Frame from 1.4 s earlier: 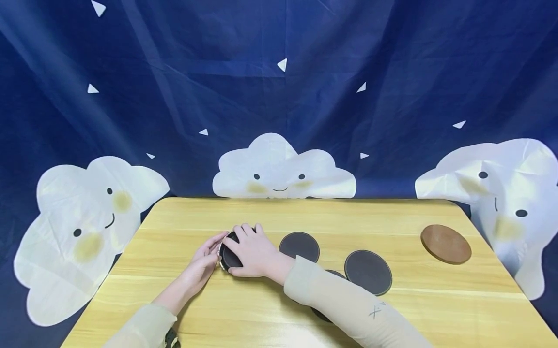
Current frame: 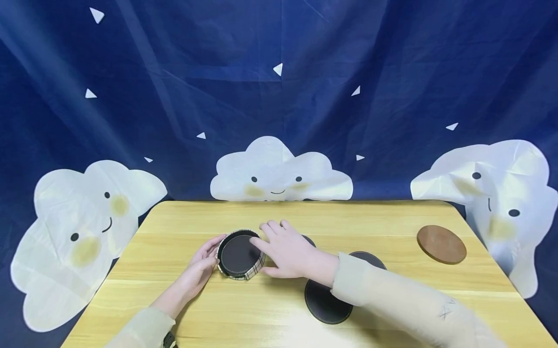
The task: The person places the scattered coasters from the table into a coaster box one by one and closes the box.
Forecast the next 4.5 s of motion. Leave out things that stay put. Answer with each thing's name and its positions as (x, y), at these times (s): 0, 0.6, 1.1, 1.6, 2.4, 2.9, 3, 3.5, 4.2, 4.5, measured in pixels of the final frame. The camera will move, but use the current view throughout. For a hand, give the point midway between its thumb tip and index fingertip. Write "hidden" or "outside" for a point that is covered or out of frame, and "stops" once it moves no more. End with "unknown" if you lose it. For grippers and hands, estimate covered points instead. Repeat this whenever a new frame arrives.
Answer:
black round coaster: (299, 248) (299, 248) (296, 252) (296, 252) (295, 251) (295, 250) (293, 248) (279, 233) (255, 239) (248, 242)
right hand: (254, 256) (274, 266) (277, 263) (277, 261) (279, 260) (278, 260) (277, 257) (264, 241) (238, 247) (230, 251)

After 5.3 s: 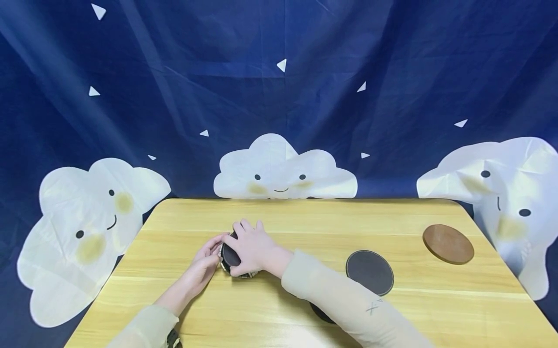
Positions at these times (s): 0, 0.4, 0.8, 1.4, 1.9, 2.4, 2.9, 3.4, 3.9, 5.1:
right hand: (224, 256) (225, 257) (226, 257) (227, 256) (235, 254) (258, 261) (288, 282) (311, 293) (317, 302) (318, 303)

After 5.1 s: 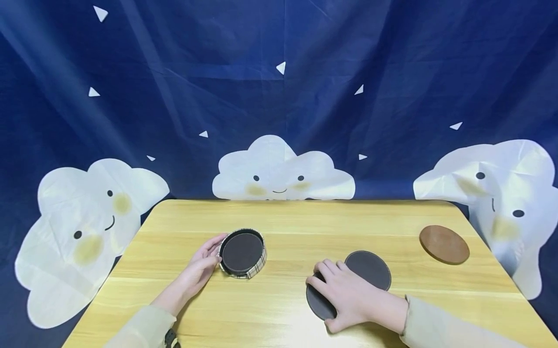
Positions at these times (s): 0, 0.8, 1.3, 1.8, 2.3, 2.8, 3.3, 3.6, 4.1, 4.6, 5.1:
black round coaster: (330, 296) (317, 281) (303, 268) (283, 255) (263, 245) (248, 244) (241, 248) stops
right hand: (316, 303) (304, 290) (290, 277) (269, 264) (249, 254) (234, 254) (228, 257) stops

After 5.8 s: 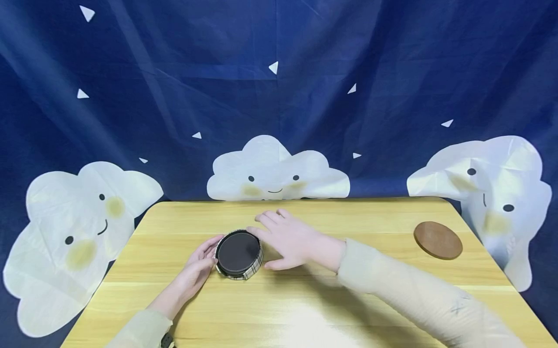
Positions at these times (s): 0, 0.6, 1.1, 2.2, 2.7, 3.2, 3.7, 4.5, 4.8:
black round coaster: (363, 271) (363, 271) (363, 271) (363, 271) (362, 270) (352, 260) (335, 249) (286, 240) (269, 237)
right hand: (255, 249) (297, 254) (327, 259) (346, 274) (346, 274) (338, 266) (321, 256) (272, 249) (254, 246)

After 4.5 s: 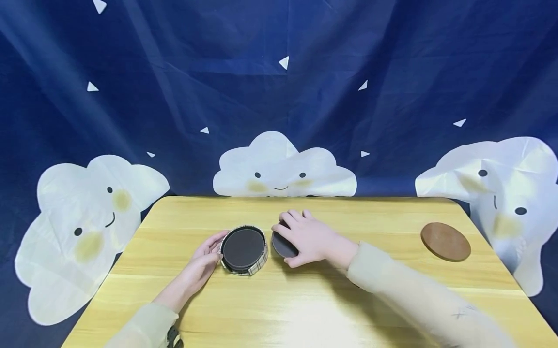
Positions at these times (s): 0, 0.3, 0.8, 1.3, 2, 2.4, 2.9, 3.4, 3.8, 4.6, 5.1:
black round coaster: (292, 238) (274, 234) (253, 233) (244, 242) (242, 246) stops
right hand: (278, 246) (260, 243) (238, 241) (229, 250) (226, 254) (225, 254) (226, 252) (242, 241) (273, 223) (340, 205) (380, 202)

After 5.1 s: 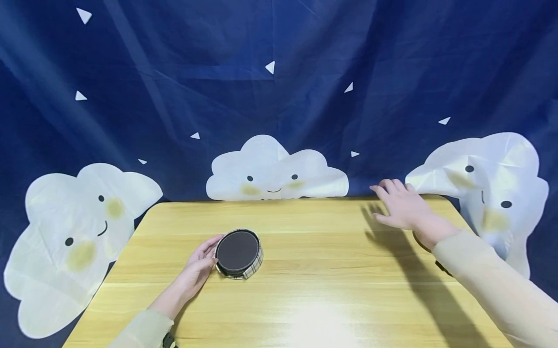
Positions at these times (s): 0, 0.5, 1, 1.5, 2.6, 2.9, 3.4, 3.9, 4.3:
brown round wooden lid: (436, 238) (436, 238) (436, 238) (433, 234) (422, 226) (410, 219) (382, 213) (343, 209) (311, 215)
right hand: (371, 201) (407, 209) (421, 222) (420, 227) (408, 222) (394, 216) (366, 213) (328, 211) (297, 218)

